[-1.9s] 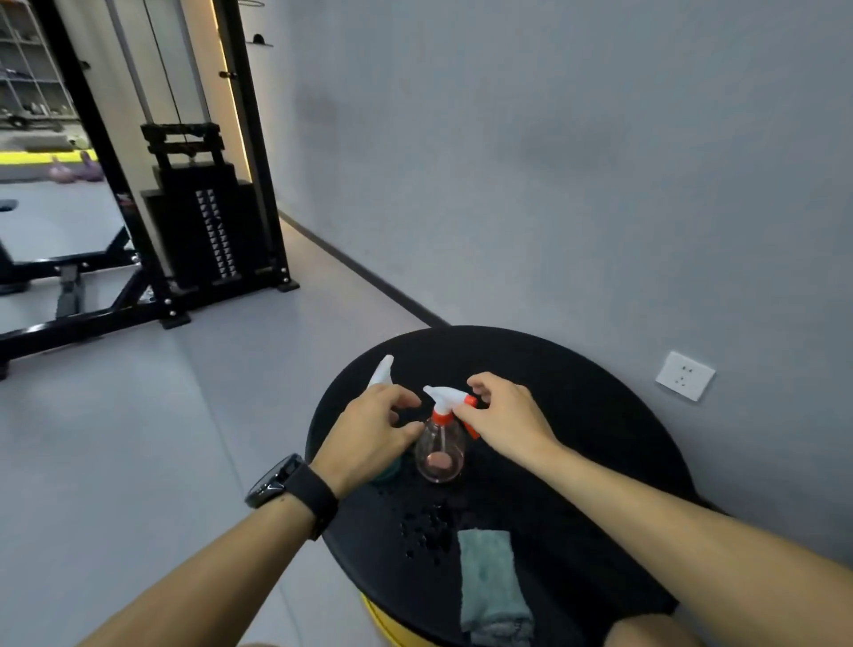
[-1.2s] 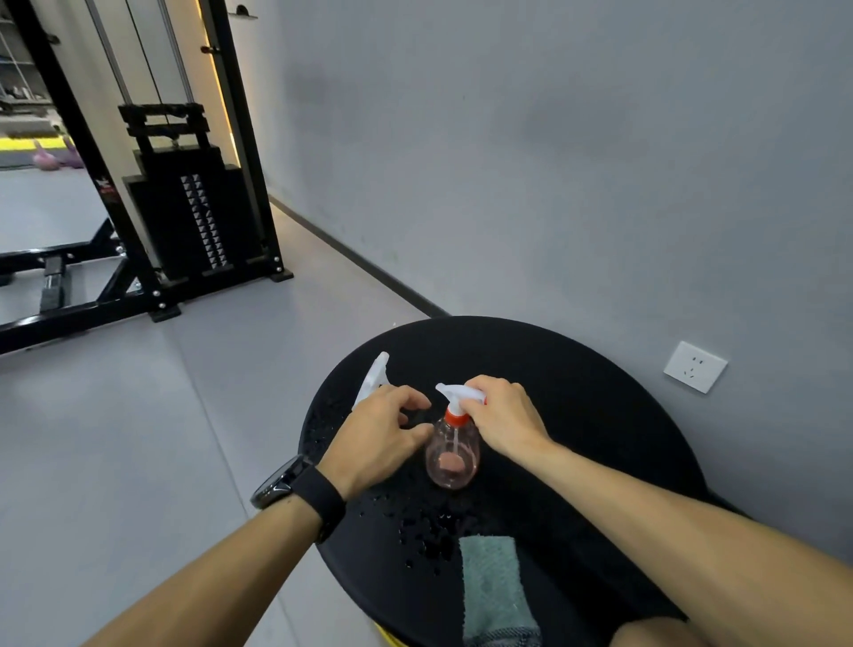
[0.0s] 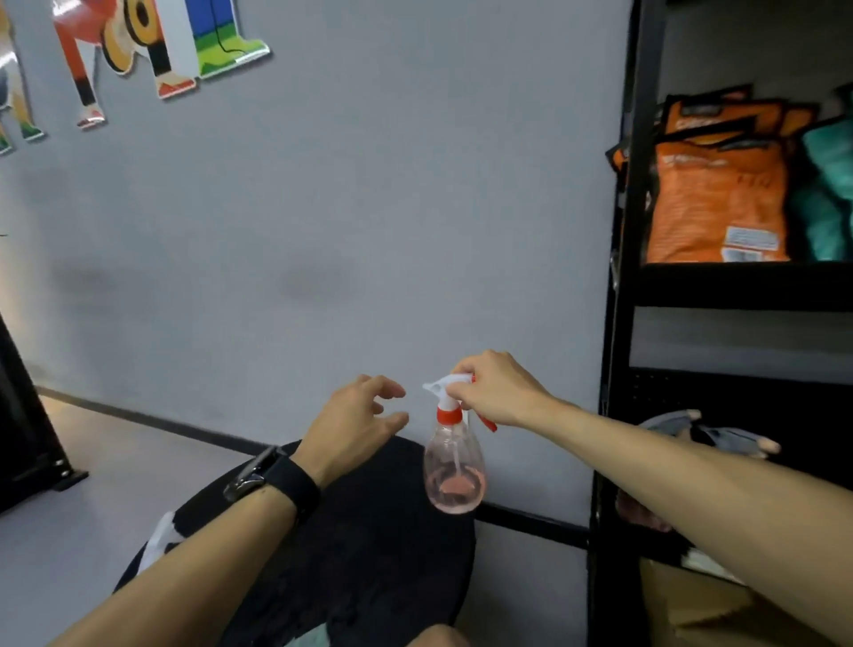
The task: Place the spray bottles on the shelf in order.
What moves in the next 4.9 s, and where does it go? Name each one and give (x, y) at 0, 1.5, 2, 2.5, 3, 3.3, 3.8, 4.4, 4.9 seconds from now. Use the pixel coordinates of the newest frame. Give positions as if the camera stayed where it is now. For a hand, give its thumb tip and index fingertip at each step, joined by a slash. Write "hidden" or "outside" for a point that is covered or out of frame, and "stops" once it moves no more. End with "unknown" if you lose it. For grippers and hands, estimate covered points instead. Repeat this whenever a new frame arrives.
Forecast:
clear spray bottle with white head and red trigger: (453, 456) outside (843, 490) (833, 503) (841, 495) stops
left hand: (407, 409)/(405, 391) (787, 429)/(781, 404) (744, 442)/(742, 424) (733, 447)/(733, 427) (712, 405)/(702, 384) (644, 381)/(640, 360) (457, 369)/(456, 350) (243, 436)/(244, 416) (131, 514)/(128, 498)
right hand: (461, 388)/(459, 396) outside (838, 439)/(828, 444) (823, 448)/(828, 463) (812, 403)/(824, 411) (707, 371)/(716, 382) (509, 367)/(517, 373) (301, 427)/(308, 429) (202, 502)/(209, 501)

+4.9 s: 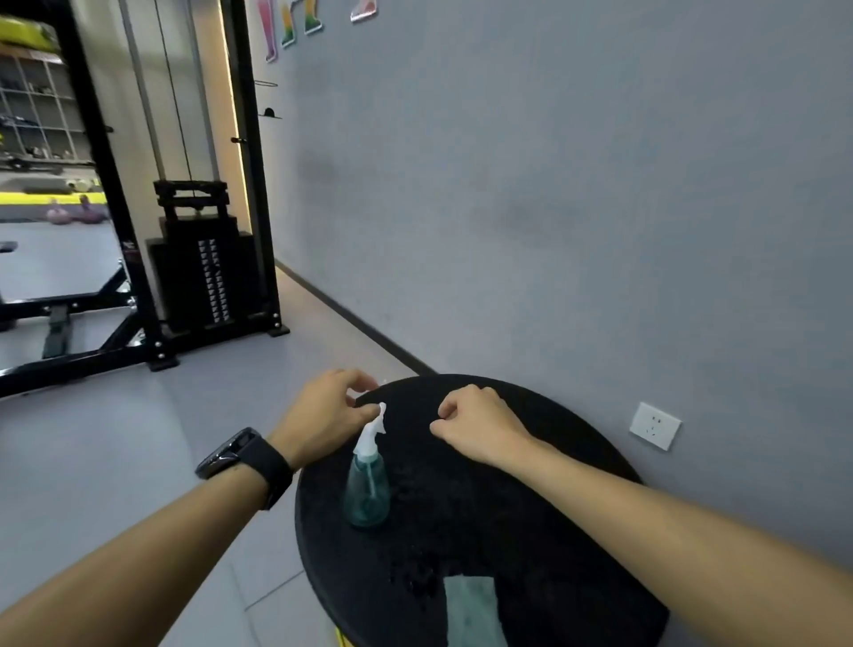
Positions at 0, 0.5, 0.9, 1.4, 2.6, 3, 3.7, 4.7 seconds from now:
teal spray bottle with white head: (367, 478) (367, 478) (358, 462) (360, 447) outside outside hidden hidden
left hand: (381, 404)/(377, 387) (350, 439)/(349, 423) (340, 449)/(343, 435) (335, 436)/(339, 423) (767, 380)/(767, 352) outside outside outside
right hand: (440, 421)/(441, 420) (373, 451)/(384, 440) (353, 459)/(369, 454) (362, 437)/(371, 433) (790, 438)/(829, 453) outside unknown

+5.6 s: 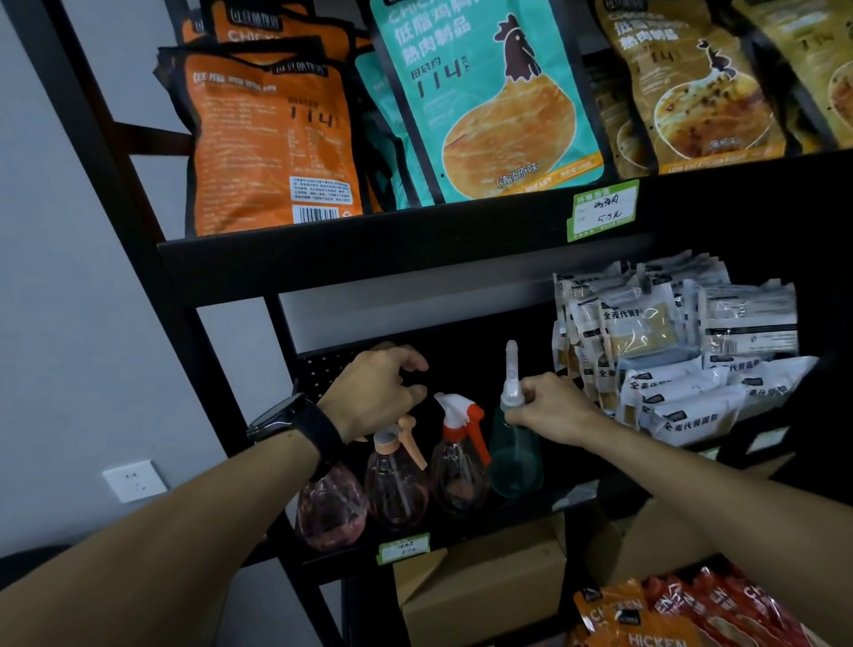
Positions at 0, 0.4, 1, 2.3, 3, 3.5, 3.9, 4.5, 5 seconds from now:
teal spray bottle with white head: (514, 438) (512, 441) (458, 465) stops
pink spray bottle with grey head and peach trigger: (329, 496) (329, 496) (324, 493) (317, 497) (311, 508) (314, 504) (306, 509) stops
left hand: (423, 382)/(427, 360) (400, 370)/(403, 351) (343, 412)/(343, 393) (340, 427)/(352, 419) (323, 459)/(327, 453) (323, 450)/(328, 412) (315, 448)/(311, 457) (312, 447)/(315, 445) (313, 445)/(316, 444)
right hand: (506, 419)/(514, 419) (507, 426)/(511, 418) (444, 351)/(431, 332) (382, 417)/(372, 406) (381, 418)/(372, 409) (383, 425)/(374, 420) (386, 436)/(374, 432) (377, 425)/(374, 426) (371, 420)/(368, 421)

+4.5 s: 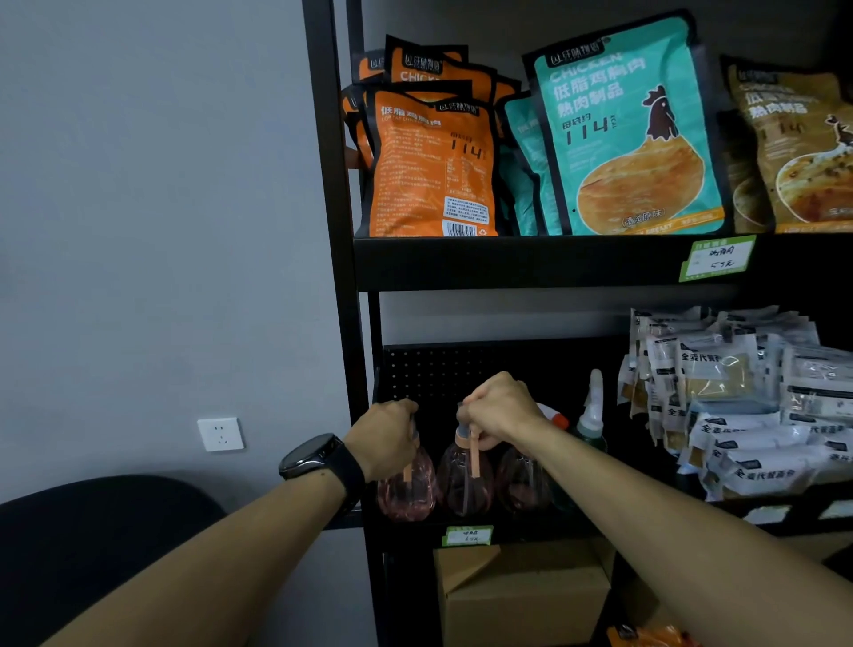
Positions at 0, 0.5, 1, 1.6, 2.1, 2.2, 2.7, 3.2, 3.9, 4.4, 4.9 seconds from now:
teal spray bottle with white head: (586, 440) (586, 440) (586, 440) (586, 440) (586, 440) (586, 440) (586, 440) (586, 440) (586, 440) (586, 440) (612, 448)
left hand: (413, 425)/(413, 425) (413, 424)/(413, 424) (411, 427)/(415, 429) (413, 427)/(409, 433) (442, 436)/(441, 383) (457, 436)/(457, 384) (488, 431)/(487, 391) (485, 432)/(485, 399) (483, 431)/(481, 391) (440, 429)/(451, 389) (462, 427)/(477, 383)
right hand: (468, 417)/(464, 417) (464, 411)/(462, 413) (468, 418)/(467, 415) (461, 418)/(457, 412) (475, 381)/(477, 380) (499, 363)/(498, 366) (530, 400)/(546, 424) (535, 405)/(534, 427) (518, 395)/(527, 435) (525, 412)/(525, 430) (605, 361)/(569, 348)

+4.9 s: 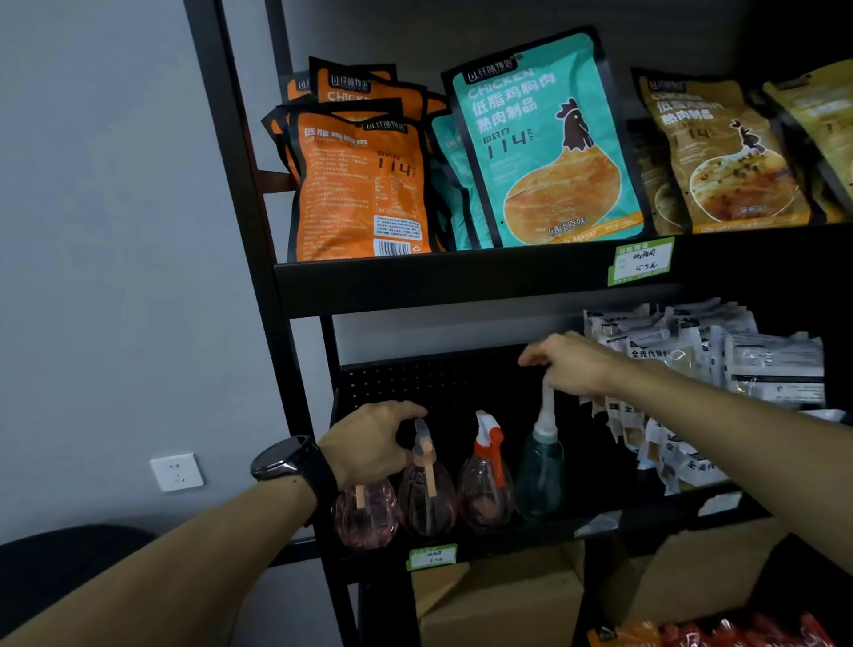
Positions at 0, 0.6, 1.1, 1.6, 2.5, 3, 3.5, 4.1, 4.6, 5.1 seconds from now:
left hand: (413, 447)/(427, 399) (440, 448)/(461, 409) (442, 452)/(461, 416) (453, 449)/(457, 412) (440, 444)/(453, 412) (439, 443)/(451, 413) (434, 448)/(432, 410) (434, 448)/(431, 412) (369, 459)/(378, 435) (361, 446)/(376, 429)
right hand: (552, 367)/(518, 356) (551, 417)/(529, 401) (554, 414)/(529, 403) (547, 416)/(533, 402) (523, 414)/(546, 419) (534, 413)/(551, 421) (498, 369)/(508, 379) (475, 429)/(483, 436) (420, 444)/(416, 412) (421, 450)/(418, 441)

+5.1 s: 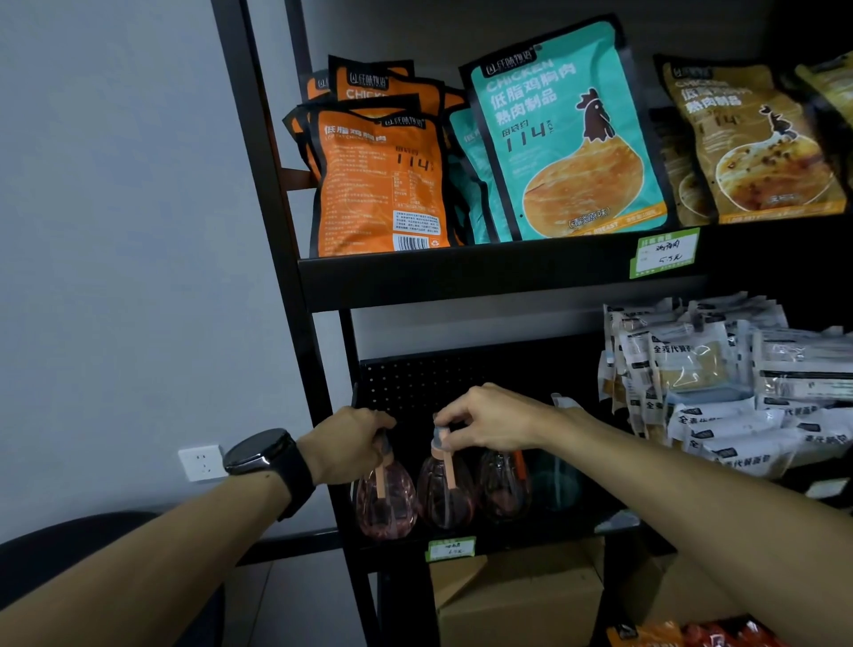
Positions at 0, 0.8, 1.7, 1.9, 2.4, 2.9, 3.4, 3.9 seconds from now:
teal spray bottle with white head: (554, 475) (554, 475) (563, 465) (564, 464) (576, 501) (576, 501) (576, 501) hidden
left hand: (381, 439)/(395, 422) (443, 450)/(451, 401) (422, 455)/(436, 406) (424, 455)/(435, 404) (437, 433)/(438, 382) (361, 417)/(359, 372) (178, 455)/(186, 401) outside
right hand: (439, 442)/(437, 434) (513, 441)/(494, 409) (560, 412)/(576, 422) (568, 415)/(575, 423) (493, 398)/(497, 350) (379, 422)/(385, 359) (174, 474)/(202, 399) outside

